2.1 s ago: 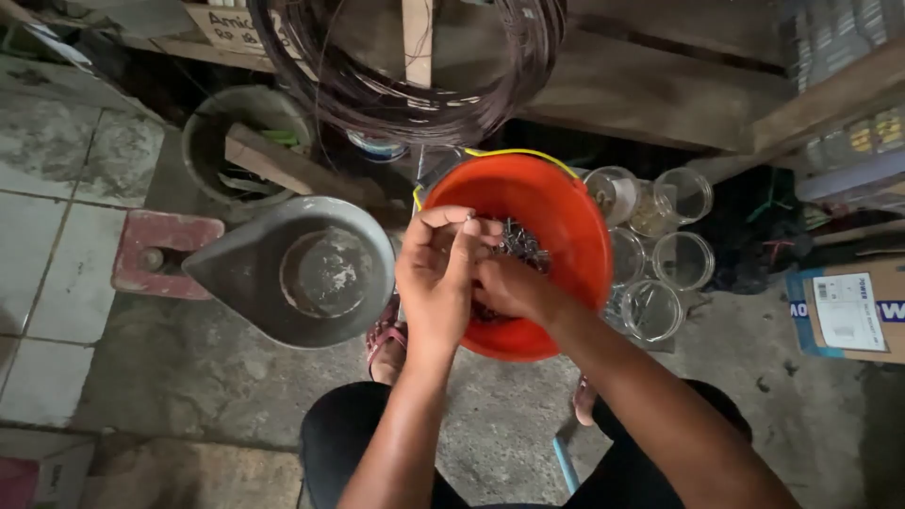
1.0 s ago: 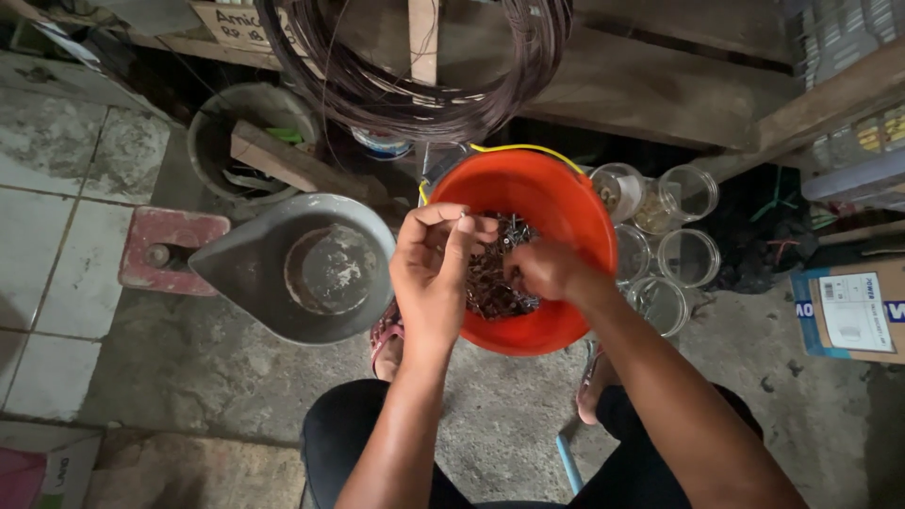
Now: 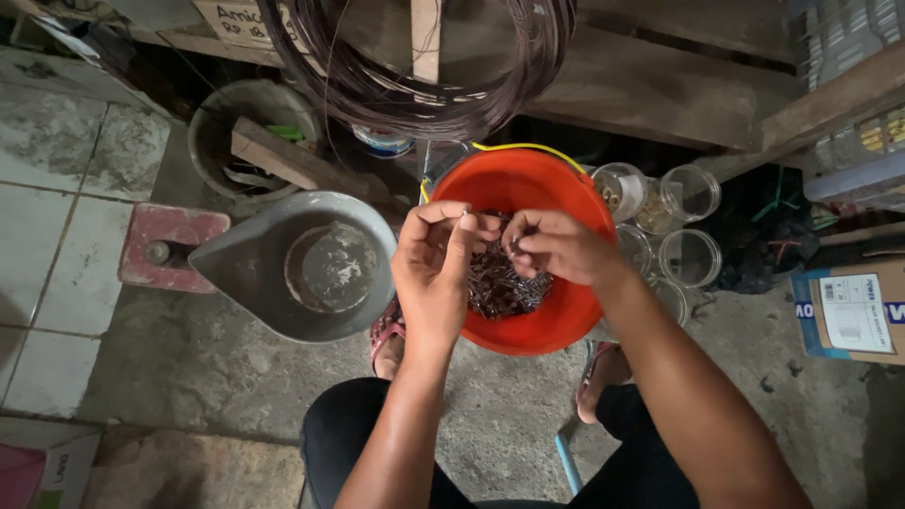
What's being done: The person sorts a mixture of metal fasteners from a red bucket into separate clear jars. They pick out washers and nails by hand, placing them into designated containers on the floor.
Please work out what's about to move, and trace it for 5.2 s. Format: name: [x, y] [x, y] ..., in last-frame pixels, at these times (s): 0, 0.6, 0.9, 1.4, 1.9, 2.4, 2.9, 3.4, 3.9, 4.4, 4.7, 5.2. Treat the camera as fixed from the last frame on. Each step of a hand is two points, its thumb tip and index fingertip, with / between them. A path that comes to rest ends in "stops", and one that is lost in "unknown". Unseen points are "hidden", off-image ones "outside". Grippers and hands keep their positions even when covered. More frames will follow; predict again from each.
small black fastener: [518, 246] [531, 228] [551, 231] [595, 245] [725, 239] [717, 258] hidden hidden hidden hidden hidden hidden
left hand: [470, 217]/[468, 208] [505, 236]/[498, 225] [542, 250]/[534, 224] [569, 263]/[549, 234] [555, 258]/[545, 238] [554, 243]/[553, 231] [561, 238]/[559, 227] [567, 226]/[551, 207] [507, 228]/[496, 212] [496, 232]/[483, 213] [478, 227]/[465, 198] [492, 231]/[493, 219]
right hand: [517, 244]/[511, 241] [537, 227]/[522, 204] [560, 230]/[552, 211] [612, 227]/[585, 223] [734, 247]/[712, 221] [728, 249]/[708, 234] [713, 262]/[692, 228] [668, 234]/[649, 219] [518, 273]/[503, 259] [508, 264]/[495, 258] [516, 267]/[512, 249] [538, 261]/[536, 245]

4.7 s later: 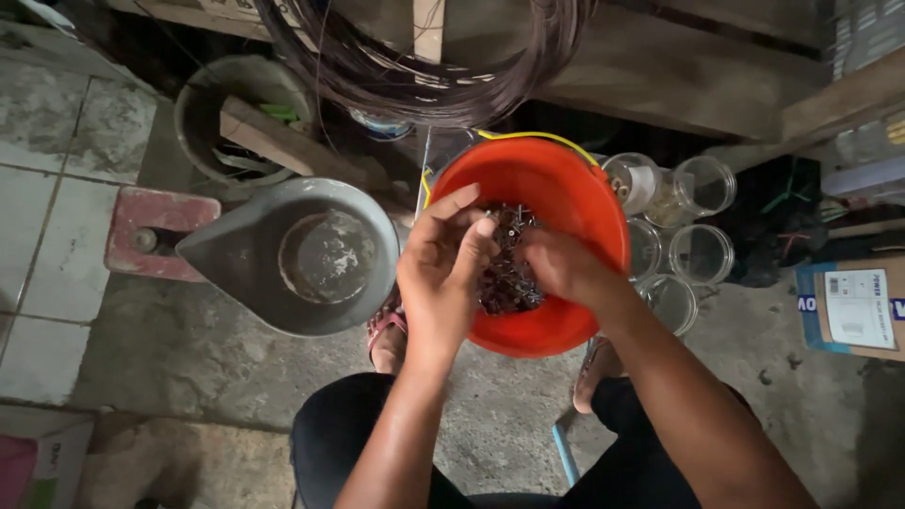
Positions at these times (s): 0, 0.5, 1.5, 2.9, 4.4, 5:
small silver fasteners: hidden [546, 242] [586, 245] hidden hidden hidden
left hand: [486, 223]/[472, 191] [500, 227]/[501, 214] [581, 252]/[575, 242] [540, 230]/[548, 218] [469, 200]/[480, 182] [424, 199]/[437, 179]
right hand: [520, 259]/[516, 240] [546, 258]/[545, 240] [579, 255]/[574, 241] [672, 248]/[655, 226] [621, 236]/[607, 226] [491, 225]/[491, 226]

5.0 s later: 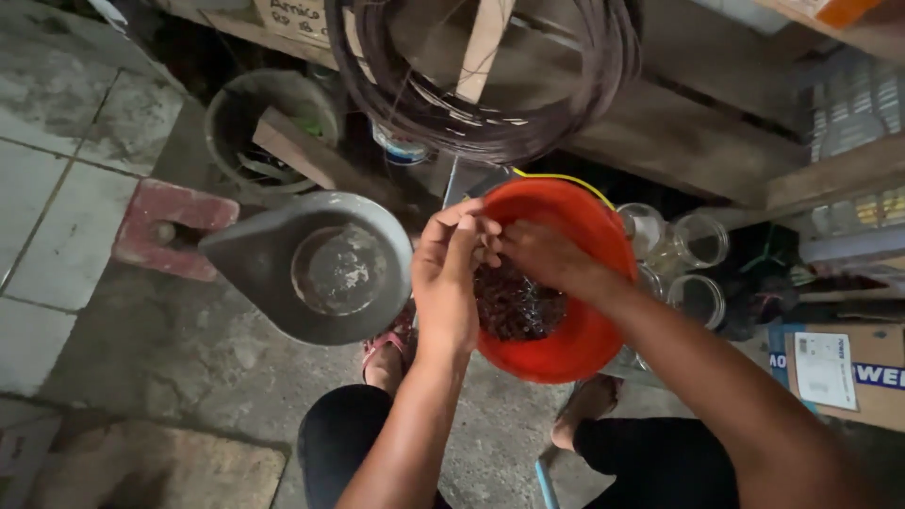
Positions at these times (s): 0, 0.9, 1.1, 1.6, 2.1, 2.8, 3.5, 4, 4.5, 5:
handful of brass washers: hidden hidden hidden hidden [562, 283] [544, 297] [475, 265] [470, 265] [474, 266] [536, 293]
left hand: [466, 220]/[478, 204] [462, 223]/[475, 206] [460, 222]/[475, 206] [460, 223]/[473, 206] [482, 220]/[495, 207] [521, 261]/[572, 255] [453, 232]/[491, 220] [447, 233]/[486, 220] [452, 236]/[490, 221] [524, 256]/[550, 249]
right hand: [502, 254]/[502, 255] [486, 257]/[490, 263] [482, 265]/[495, 271] [490, 276]/[493, 265] [563, 276]/[568, 258] [547, 304]/[546, 282] [521, 242]/[508, 255] [527, 265]/[506, 260] [551, 274]/[550, 255] [556, 299]/[540, 272]

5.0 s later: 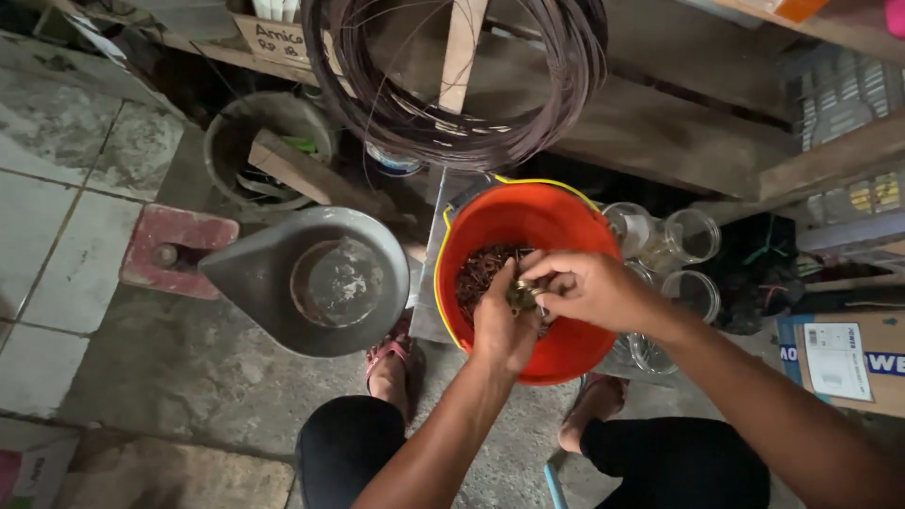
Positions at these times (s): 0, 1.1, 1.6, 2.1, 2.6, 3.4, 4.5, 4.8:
handful of brass washers: [522, 296] [514, 292] [472, 286] [438, 279] stops
left hand: [508, 260]/[535, 252] [493, 260]/[519, 261] [454, 246]/[472, 261] [420, 239]/[437, 257] stops
right hand: [540, 300]/[524, 275] [546, 297]/[536, 251] [560, 232]/[544, 217] [492, 276]/[490, 267] [488, 275]/[496, 273] [546, 220]/[537, 229] [497, 267]/[504, 269] [495, 266]/[514, 264]

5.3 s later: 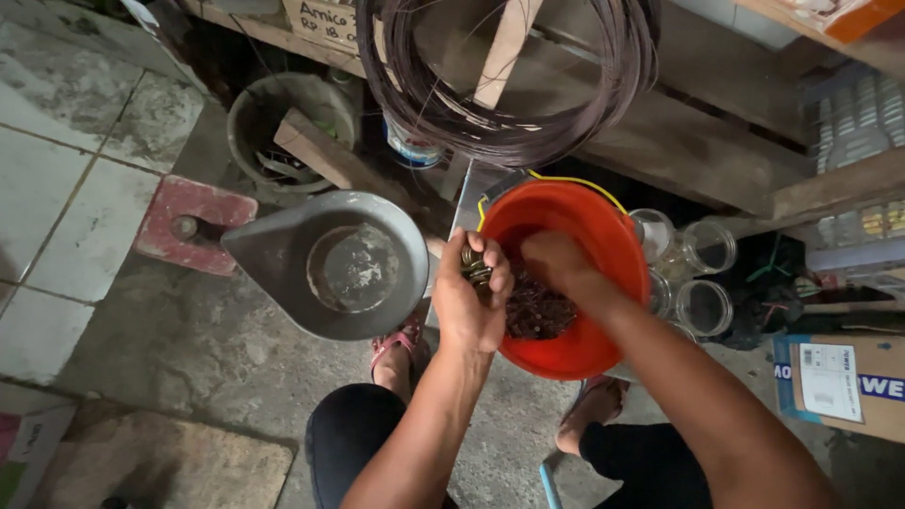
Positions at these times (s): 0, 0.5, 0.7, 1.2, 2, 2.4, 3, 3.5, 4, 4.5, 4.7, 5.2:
right hand: [518, 259]/[527, 264] [520, 261]/[527, 263] [519, 264]/[527, 261] [521, 255]/[528, 256] [513, 273]/[520, 256] [518, 269]/[523, 258] [552, 273]/[551, 264] [545, 242]/[548, 250] [518, 261]/[523, 264] [523, 262]/[522, 267] [527, 251]/[527, 255] [605, 316]/[594, 320]

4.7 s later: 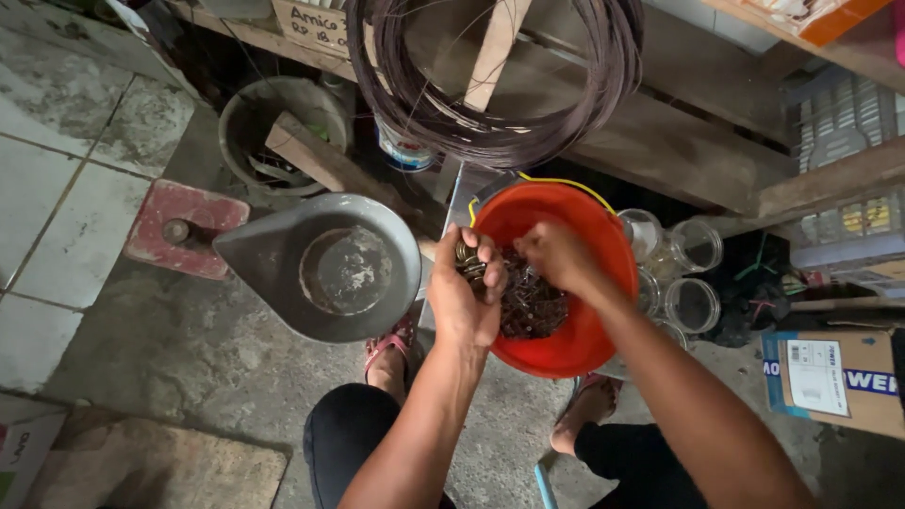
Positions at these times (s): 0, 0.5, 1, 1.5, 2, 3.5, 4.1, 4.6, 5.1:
handful of brass washers: [470, 262] [475, 270] [471, 265] [464, 265] [477, 263] [584, 291] stops
few brass washers: hidden [596, 332] [589, 316] [582, 299] [574, 283] hidden hidden hidden hidden
left hand: [452, 225]/[470, 241] [460, 231]/[476, 246] [453, 226]/[471, 242] [445, 227]/[465, 242] [460, 227]/[484, 234] [584, 263]/[608, 245] [554, 250]/[594, 249] [563, 257]/[599, 245] [557, 257]/[592, 245]
right hand: [518, 251]/[518, 255] [596, 313]/[585, 318] [501, 275]/[502, 275] [492, 284]/[495, 284] [576, 270]/[564, 271] [596, 306]/[604, 276] [601, 289]/[602, 277] [591, 294]/[594, 270] [623, 296]/[626, 283]

